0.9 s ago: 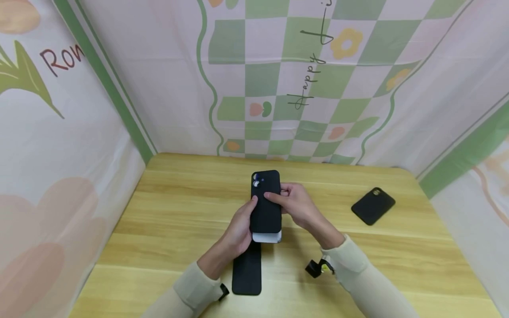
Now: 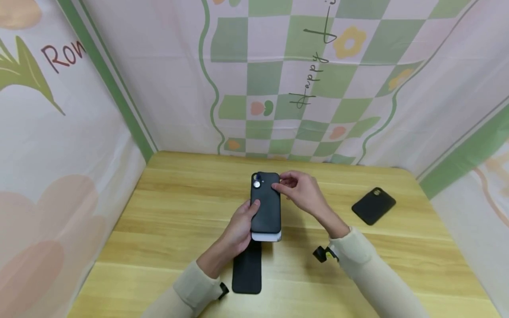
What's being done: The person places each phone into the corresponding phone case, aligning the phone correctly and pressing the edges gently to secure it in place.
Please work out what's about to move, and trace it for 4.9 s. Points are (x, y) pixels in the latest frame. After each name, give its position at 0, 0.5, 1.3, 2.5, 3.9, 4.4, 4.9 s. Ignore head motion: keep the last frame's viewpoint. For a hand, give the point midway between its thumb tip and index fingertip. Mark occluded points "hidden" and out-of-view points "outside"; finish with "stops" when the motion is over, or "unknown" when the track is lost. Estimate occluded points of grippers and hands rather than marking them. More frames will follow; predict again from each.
black phone case: (266, 202) (268, 207) (268, 212) (268, 218) (269, 218) (271, 222) (269, 213)
left hand: (272, 199) (274, 200) (275, 203) (277, 208) (278, 209) (280, 216) (278, 209)
right hand: (286, 183) (285, 185) (285, 188) (282, 193) stops

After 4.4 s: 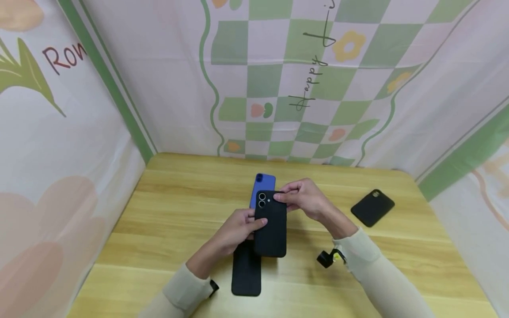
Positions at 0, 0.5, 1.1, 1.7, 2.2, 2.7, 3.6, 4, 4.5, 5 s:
white phone: (270, 223) (269, 214) (260, 204) (262, 204) (263, 220) (266, 225) (264, 205) (266, 208) (269, 226) (271, 227)
black phone case: (270, 223) (269, 214) (260, 204) (262, 204) (263, 220) (266, 225) (264, 205) (266, 208) (269, 226) (271, 227)
left hand: (279, 218) (277, 211) (268, 200) (270, 200) (263, 198) (268, 212) (260, 194) (262, 195) (272, 215) (278, 220)
right hand: (285, 197) (283, 196) (280, 210) (281, 216) (293, 231) (290, 232) (299, 202) (300, 204) (299, 215) (295, 211)

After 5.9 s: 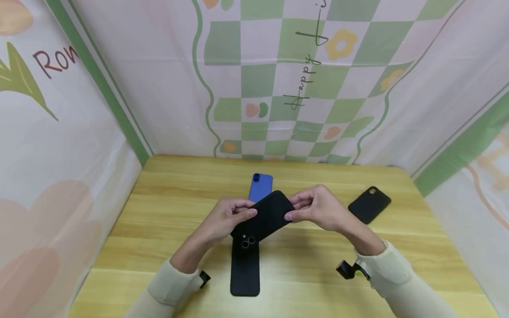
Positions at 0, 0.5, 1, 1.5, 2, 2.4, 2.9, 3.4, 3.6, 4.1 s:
white phone: (263, 219) (263, 219) (263, 210) (259, 200) (263, 220) (265, 228) (264, 212) (272, 214) (275, 221) (283, 240)
black phone case: (263, 219) (263, 219) (263, 210) (259, 200) (263, 220) (265, 228) (264, 212) (272, 214) (275, 221) (283, 240)
left hand: (268, 212) (268, 210) (265, 203) (257, 196) (264, 212) (268, 219) (269, 202) (278, 214) (281, 219) (290, 235)
right hand: (296, 213) (297, 213) (297, 208) (297, 203) (290, 216) (281, 227) (285, 213) (291, 218) (293, 222) (300, 238)

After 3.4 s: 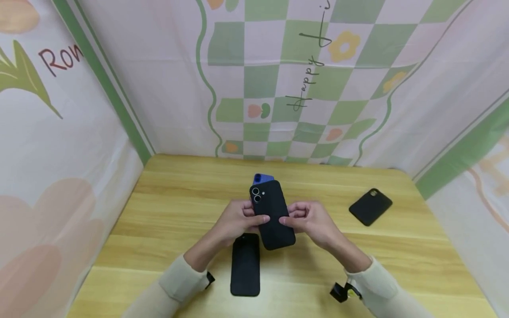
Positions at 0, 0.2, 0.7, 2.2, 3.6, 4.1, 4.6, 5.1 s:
white phone: (273, 215) (276, 221) (284, 241) (289, 258) stops
black phone case: (273, 215) (276, 221) (284, 241) (289, 258) stops
blue phone: (263, 178) (263, 178) (263, 178) (263, 178) (262, 190) (262, 189) (262, 189) (255, 188)
black phone case: (371, 207) (371, 207) (371, 207) (371, 207) hidden (357, 207) stops
left hand: (279, 214) (282, 220) (291, 236) (285, 254) (275, 192) (272, 194) (270, 191) (264, 184)
right hand: (292, 219) (294, 222) (301, 239) (309, 254) unknown

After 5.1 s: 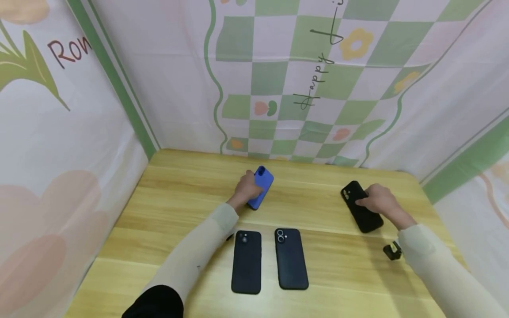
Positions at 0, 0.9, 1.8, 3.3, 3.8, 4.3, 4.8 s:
blue phone: (261, 187) (261, 183) (275, 192) (281, 191) (282, 193) (285, 196) (285, 199)
black phone case: (362, 207) (337, 190) (295, 178) (279, 182) (281, 187) (285, 196) (286, 199)
left hand: (268, 182) (270, 177) (279, 172) (286, 176) (289, 180) (294, 188) (297, 191)
right hand: (373, 203) (348, 190) (306, 175) (298, 166) (298, 167) (294, 169) (293, 170)

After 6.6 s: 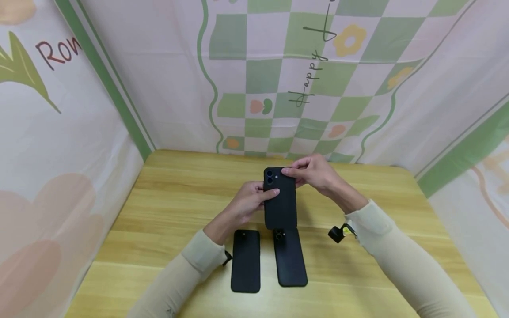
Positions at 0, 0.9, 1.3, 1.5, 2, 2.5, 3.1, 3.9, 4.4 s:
blue phone: (280, 199) (272, 188) (270, 184) (272, 186) (275, 194) (277, 200) (274, 190) (272, 183) (269, 180)
black phone case: (280, 199) (272, 188) (270, 184) (272, 186) (275, 194) (277, 200) (274, 190) (272, 183) (269, 180)
left hand: (291, 189) (278, 176) (275, 174) (276, 175) (278, 183) (280, 190) (271, 181) (268, 177) (267, 171)
right hand: (295, 175) (291, 186) (294, 193) (296, 195) (299, 202) (300, 199) (307, 185) stops

